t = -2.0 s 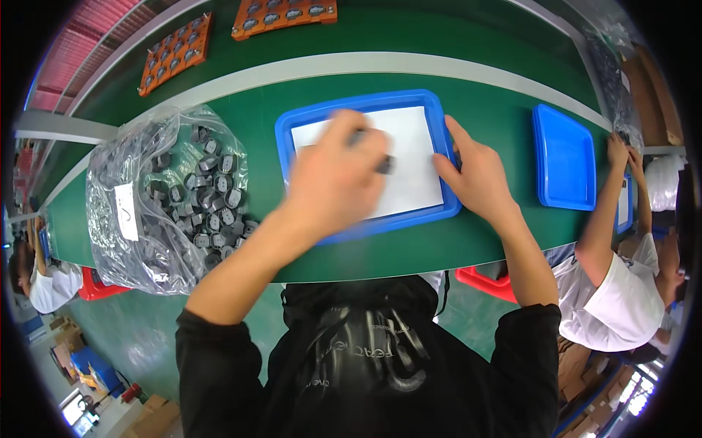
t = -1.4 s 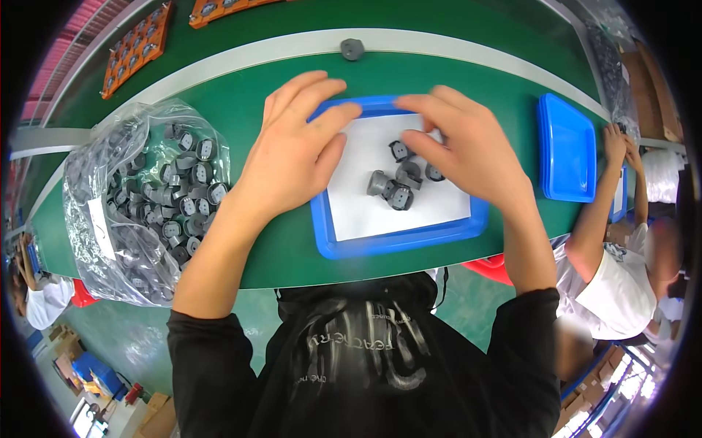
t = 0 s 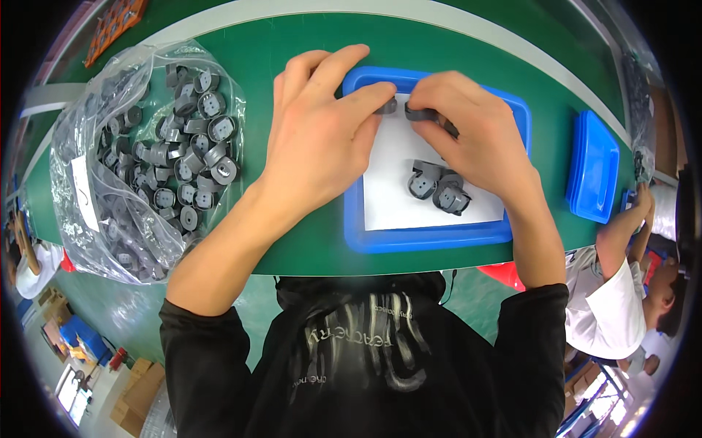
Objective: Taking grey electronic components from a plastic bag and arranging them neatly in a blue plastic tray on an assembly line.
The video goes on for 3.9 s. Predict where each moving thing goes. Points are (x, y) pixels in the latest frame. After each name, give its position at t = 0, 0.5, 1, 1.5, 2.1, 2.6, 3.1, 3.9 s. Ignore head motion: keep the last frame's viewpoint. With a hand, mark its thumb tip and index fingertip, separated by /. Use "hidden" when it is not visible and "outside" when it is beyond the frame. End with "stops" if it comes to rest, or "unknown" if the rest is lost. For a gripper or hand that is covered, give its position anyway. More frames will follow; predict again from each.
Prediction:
grey electronic component: (419, 112) (417, 123) (406, 102) stops
grey electronic component: hidden hidden hidden hidden (506, 108) (482, 100) (454, 118) (430, 105)
left hand: (363, 116)/(385, 89) (368, 122)/(386, 94) (364, 116)/(378, 86) (366, 114)/(380, 74) (374, 119)/(403, 76) (345, 88)/(348, 56) (371, 96)/(381, 66) (390, 109)/(404, 86)
right hand: (416, 126)/(414, 107) (428, 143)/(420, 125) (424, 123)/(407, 106) (422, 122)/(413, 106) (505, 67)/(471, 57) (460, 105)/(459, 85) (454, 131)/(452, 113) (437, 120)/(438, 105)

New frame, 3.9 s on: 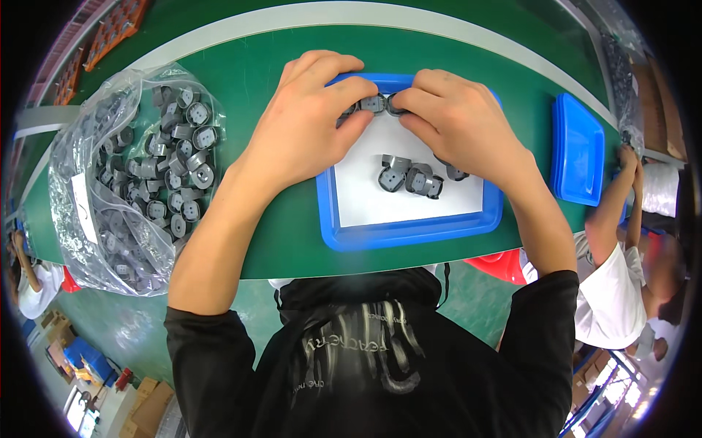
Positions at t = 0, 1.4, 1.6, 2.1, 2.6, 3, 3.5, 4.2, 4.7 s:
grey electronic component: hidden (444, 144) (443, 138) (441, 119) (430, 109) (424, 104) stops
grey electronic component: hidden hidden (468, 181) (468, 181) (468, 181) (468, 181) (465, 165) (457, 129) (451, 108)
left hand: (359, 113)/(369, 89) (391, 111)/(399, 102) (390, 108)/(398, 103) (392, 109)/(400, 105) (389, 111)/(399, 101) stops
right hand: (406, 118)/(406, 104) (447, 143)/(445, 126) (444, 145)/(438, 122) (444, 112)/(446, 98) (440, 123)/(444, 115) (441, 118)/(440, 109) (482, 178)/(467, 157) (466, 144)/(464, 129) (461, 121)/(456, 108)

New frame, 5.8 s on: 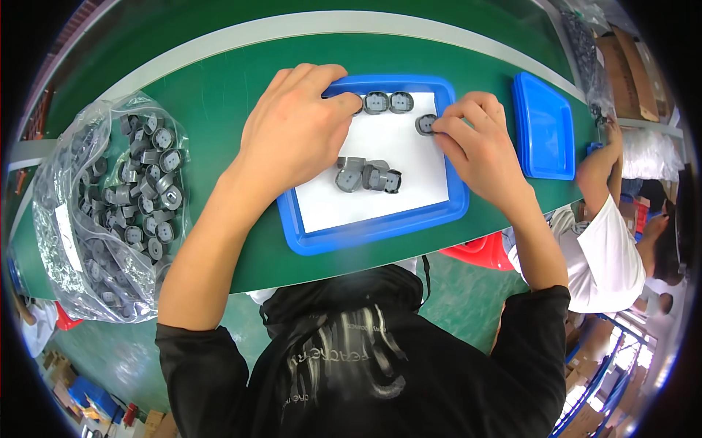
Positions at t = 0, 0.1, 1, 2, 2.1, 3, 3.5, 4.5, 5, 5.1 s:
grey electronic component: (427, 125) (425, 116) (423, 100) stops
grey electronic component: (349, 180) (349, 180) (349, 180) (303, 161) (297, 158) (313, 154) (309, 146) (305, 134) (294, 133) (294, 133)
grey electronic component: hidden hidden hidden hidden hidden (359, 163) (338, 137) (327, 129) stops
left hand: (335, 115)/(348, 105) (336, 115)/(348, 106) (344, 116)/(352, 97) (289, 178)/(298, 152) (281, 176)/(287, 150) (302, 171)/(306, 147) (296, 164)/(301, 140) (295, 152)/(299, 135) (353, 205)/(364, 172) (363, 219)/(373, 186)
right hand: (443, 138)/(441, 131) (440, 132)/(440, 124) (398, 189)/(397, 148) (333, 191)/(337, 165) (341, 215)/(342, 184) (370, 183)/(364, 167) (355, 158)/(357, 146) (353, 145)/(343, 131) (407, 208)/(392, 180) (393, 210)/(379, 185)

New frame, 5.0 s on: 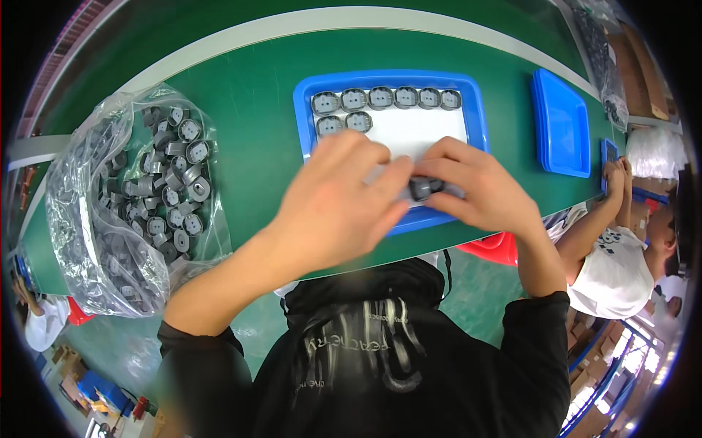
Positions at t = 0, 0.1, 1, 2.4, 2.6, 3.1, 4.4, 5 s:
grey electronic component: hidden hidden (360, 192) (382, 116) stops
grey electronic component: hidden hidden (420, 174) (419, 135) (418, 135) (409, 117) stops
left hand: (386, 198)/(399, 166) (394, 212)/(405, 180) (351, 200)/(353, 188) (373, 134)/(382, 121) (372, 132)/(383, 119) (373, 139)/(381, 126) (207, 177)/(176, 135) (179, 157)/(171, 143)
right hand: (435, 203)/(422, 174) (422, 204)/(410, 179) (419, 183)/(415, 157) (433, 148)/(427, 127) (428, 151)/(422, 133) (424, 131)/(416, 118) (445, 130)/(440, 124) (500, 138)/(503, 129)

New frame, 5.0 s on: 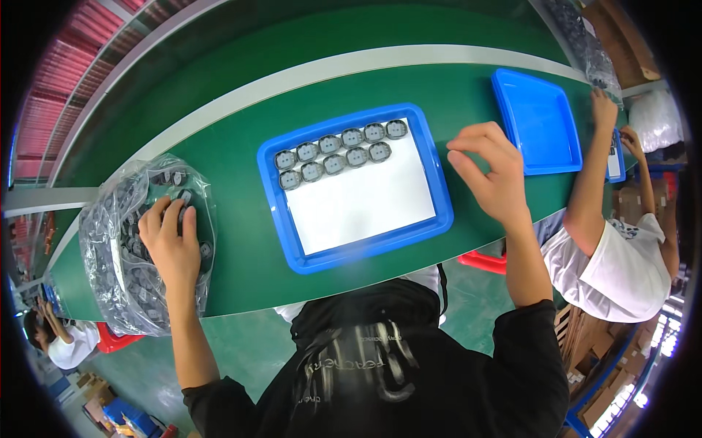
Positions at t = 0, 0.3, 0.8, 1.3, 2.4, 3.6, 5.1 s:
grey electronic component: hidden hidden (429, 178) (411, 160) (401, 147) stops
grey electronic component: hidden hidden hidden hidden (261, 182) (243, 240) (299, 197)
grey electronic component: hidden hidden hidden hidden (276, 193) (332, 211) (321, 191)
left hand: (187, 211)/(180, 200) (251, 219)/(233, 196) (201, 214)/(190, 193) (201, 227)/(195, 213) (261, 190)/(255, 174) (241, 254)/(235, 240) (299, 212)/(301, 202)
right hand: (455, 155)/(454, 145) (388, 192)/(380, 169) (436, 175)/(422, 166) (424, 172)/(418, 153) (289, 231)/(262, 176) (370, 222)/(346, 209) (337, 201)/(332, 191)

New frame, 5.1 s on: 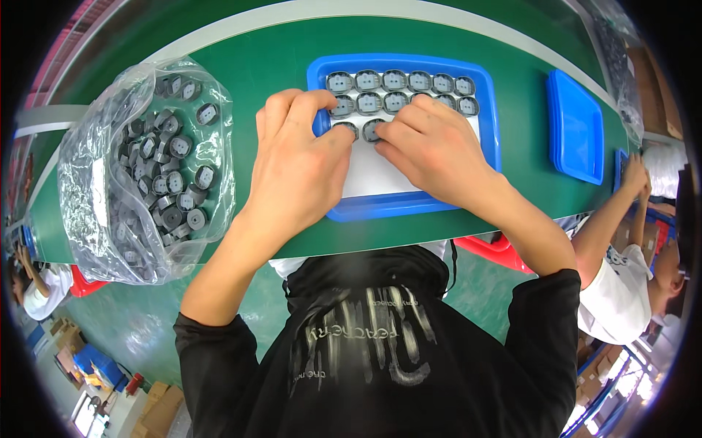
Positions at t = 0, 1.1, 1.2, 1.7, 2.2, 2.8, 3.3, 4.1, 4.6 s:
grey electronic component: hidden (197, 137) (240, 150) (266, 154) (292, 158) (291, 163) (396, 142) (400, 121) hidden
grey electronic component: hidden hidden hidden (443, 152) (438, 151) (436, 151) (421, 135) (420, 124) hidden
left hand: (338, 149)/(346, 138) (216, 132)/(208, 116) (257, 155)/(248, 132) (288, 175)/(298, 154) (279, 189)/(288, 164) (282, 182)/(294, 165) (382, 153)/(387, 150) (389, 139)/(388, 141) (180, 113)/(171, 88)
right hand: (384, 147)/(383, 133) (296, 132)/(298, 113) (356, 141)/(353, 122) (445, 174)/(436, 159) (447, 166)/(449, 156) (445, 167)/(444, 157) (435, 149)/(434, 139) (434, 138)/(433, 130) (380, 106)/(361, 79)

